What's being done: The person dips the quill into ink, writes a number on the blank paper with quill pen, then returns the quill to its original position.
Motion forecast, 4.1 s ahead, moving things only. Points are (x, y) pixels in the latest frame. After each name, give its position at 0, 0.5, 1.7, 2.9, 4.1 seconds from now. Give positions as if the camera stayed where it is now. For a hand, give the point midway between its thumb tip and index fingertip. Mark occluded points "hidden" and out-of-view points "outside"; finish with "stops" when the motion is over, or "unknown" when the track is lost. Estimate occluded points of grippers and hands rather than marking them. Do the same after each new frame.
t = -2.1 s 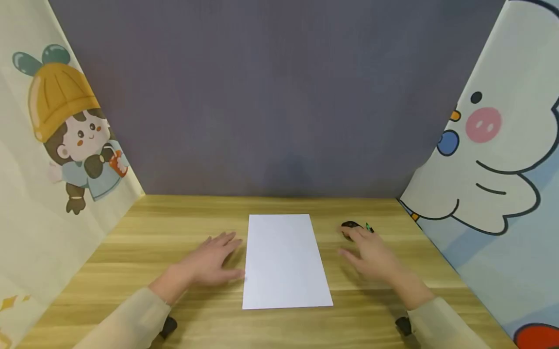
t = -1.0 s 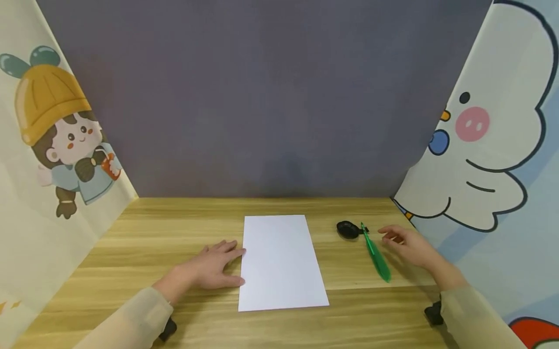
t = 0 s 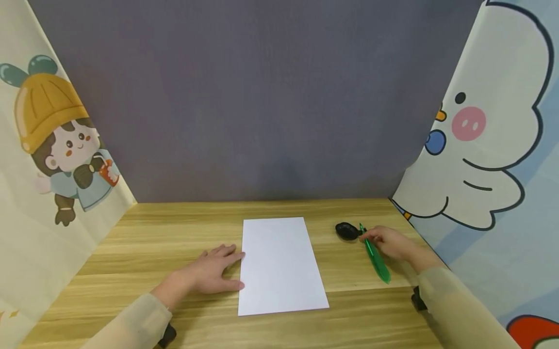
green feather quill pen: (374, 254) (375, 253) (379, 211) (371, 207) (333, 201)
right hand: (371, 242) (374, 243) (371, 224) (363, 222) (328, 217)

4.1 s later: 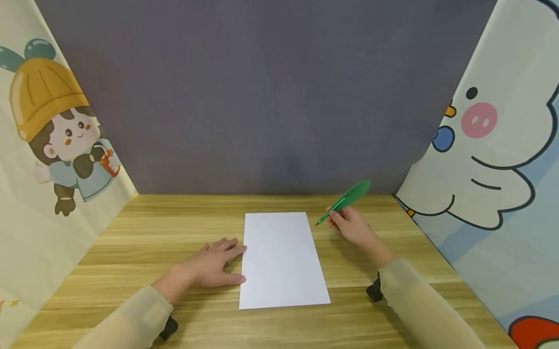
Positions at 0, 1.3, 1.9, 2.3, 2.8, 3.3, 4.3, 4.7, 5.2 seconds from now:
green feather quill pen: (344, 202) (307, 198) (304, 198) (300, 196) (303, 196) (303, 195) (302, 196) stops
right hand: (331, 213) (297, 208) (295, 207) stops

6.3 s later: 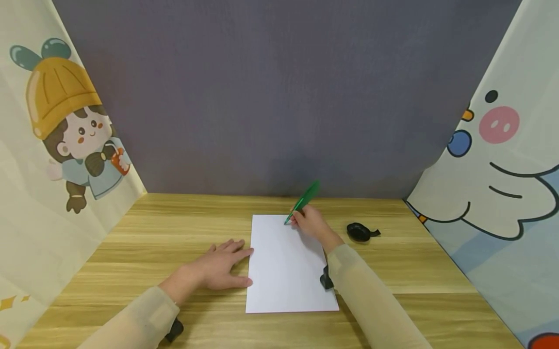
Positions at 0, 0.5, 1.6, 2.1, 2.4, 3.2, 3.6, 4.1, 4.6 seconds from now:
green feather quill pen: (302, 202) (299, 202) (291, 206) (287, 208) (285, 210) (282, 217) (280, 222) (282, 225) (283, 230)
right hand: (294, 214) (291, 214) (283, 219) (278, 224) (276, 227) (273, 234) (272, 240) (273, 245) (275, 250)

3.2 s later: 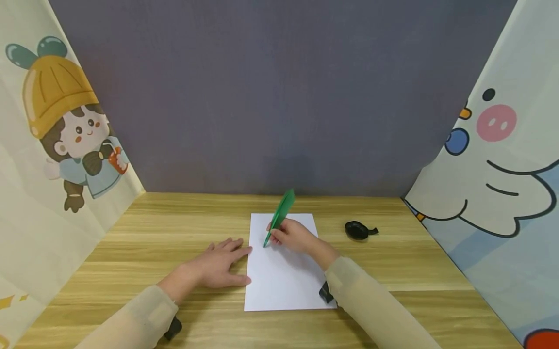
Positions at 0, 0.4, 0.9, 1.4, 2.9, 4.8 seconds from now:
green feather quill pen: (280, 215) (279, 221) (281, 224) (281, 228) (292, 242) (325, 243)
right hand: (272, 233) (270, 238) (272, 244) (273, 249) (284, 265) (317, 266)

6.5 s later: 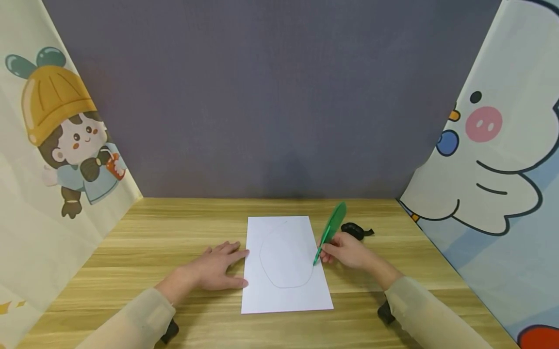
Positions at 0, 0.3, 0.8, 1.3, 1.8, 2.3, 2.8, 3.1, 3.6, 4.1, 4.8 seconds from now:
green feather quill pen: (331, 231) (331, 228) (329, 223) (325, 219) (318, 216) (312, 215) (308, 213) (305, 213) (298, 214) (294, 214) (288, 216)
right hand: (324, 252) (324, 248) (321, 242) (316, 236) (310, 232) (305, 230) (300, 230) (296, 230) (291, 229) (286, 231) (279, 233)

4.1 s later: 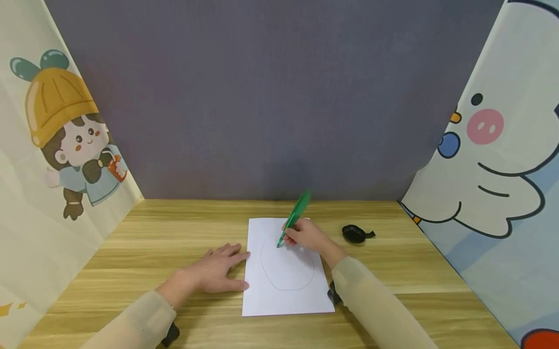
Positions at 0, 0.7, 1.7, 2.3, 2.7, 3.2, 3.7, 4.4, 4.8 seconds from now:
green feather quill pen: (295, 216) (289, 218) (278, 222) (286, 220) (307, 224) (324, 229) (341, 232) (356, 232) (366, 229)
right hand: (287, 233) (280, 235) (269, 242) (277, 239) (296, 241) (314, 245) (329, 248) (344, 245) (354, 239)

